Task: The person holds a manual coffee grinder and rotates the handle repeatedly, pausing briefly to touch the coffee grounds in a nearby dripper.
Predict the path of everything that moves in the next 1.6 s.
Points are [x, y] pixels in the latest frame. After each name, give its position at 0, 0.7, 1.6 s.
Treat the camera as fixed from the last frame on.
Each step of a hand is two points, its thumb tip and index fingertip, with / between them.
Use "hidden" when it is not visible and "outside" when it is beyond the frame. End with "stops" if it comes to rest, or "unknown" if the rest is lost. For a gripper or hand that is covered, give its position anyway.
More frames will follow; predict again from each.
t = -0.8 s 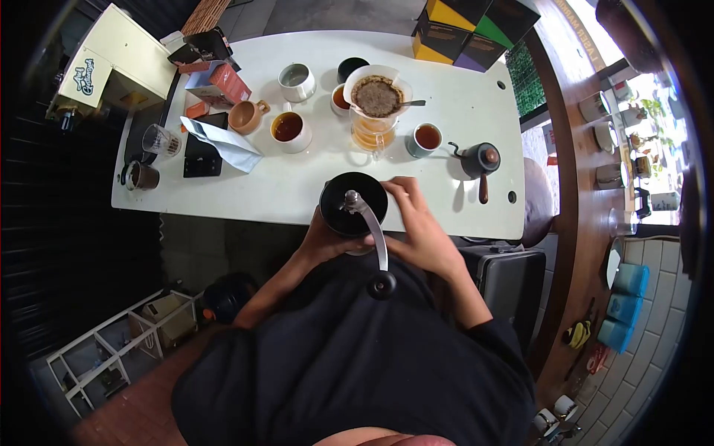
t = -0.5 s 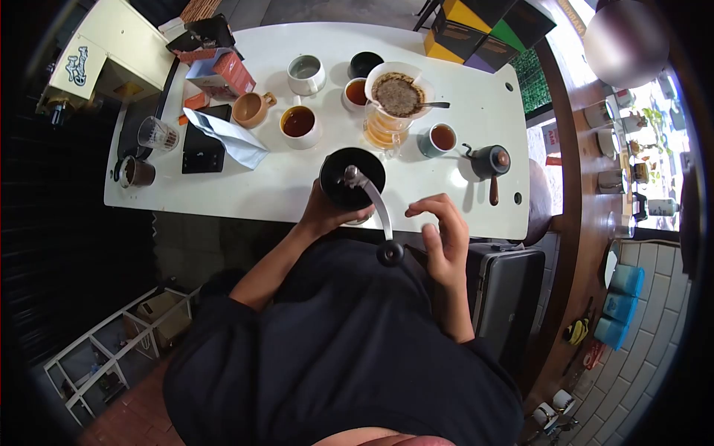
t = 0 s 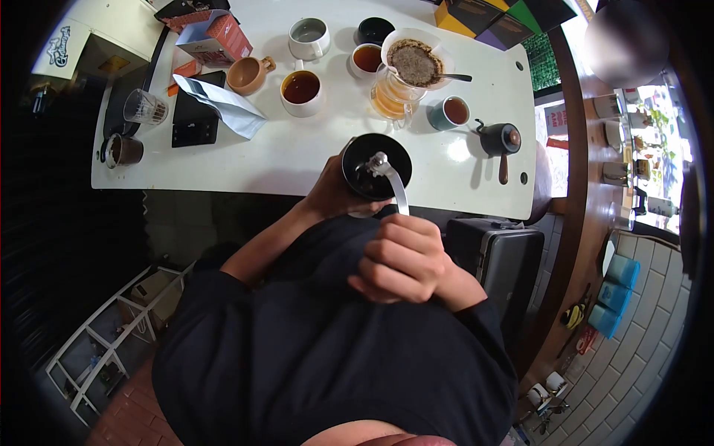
black manual coffee grinder with silver crank: [376, 169] [383, 189] [404, 203]
left hand: [388, 201]/[379, 160] [381, 243]/[378, 174] [392, 283]/[403, 214]
right hand: [351, 268]/[375, 262] [273, 254]/[293, 225] [256, 254]/[272, 226]

